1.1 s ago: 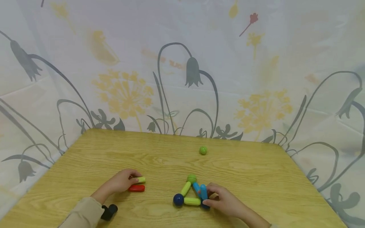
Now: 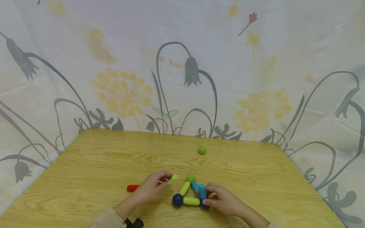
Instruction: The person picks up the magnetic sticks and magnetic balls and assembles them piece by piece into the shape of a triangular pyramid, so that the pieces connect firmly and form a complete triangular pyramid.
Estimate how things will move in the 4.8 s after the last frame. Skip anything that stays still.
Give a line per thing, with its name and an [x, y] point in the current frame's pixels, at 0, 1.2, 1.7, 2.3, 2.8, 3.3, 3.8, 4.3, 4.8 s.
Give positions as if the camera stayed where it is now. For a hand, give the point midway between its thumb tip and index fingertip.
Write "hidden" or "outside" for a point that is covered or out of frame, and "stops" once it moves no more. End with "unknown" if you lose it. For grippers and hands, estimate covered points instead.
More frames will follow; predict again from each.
lime green magnetic stick: [172, 180] [184, 191] [184, 191] [184, 191] [191, 199] [201, 198] [204, 194] stops
red magnetic stick: [134, 188] [134, 188] [135, 188] [146, 183] [175, 178] [183, 188] [186, 190] stops
green magnetic ball: [202, 150] [202, 150] [202, 150] [202, 150] [202, 150] [202, 150] [202, 150] [202, 150] [201, 158]
left hand: [176, 179] [176, 186] [144, 188] [151, 182] [178, 177] [186, 187] [189, 190] stops
right hand: [201, 197] [201, 197] [201, 197] [202, 198] [199, 188] [195, 180] [195, 176] [205, 153] [201, 157]

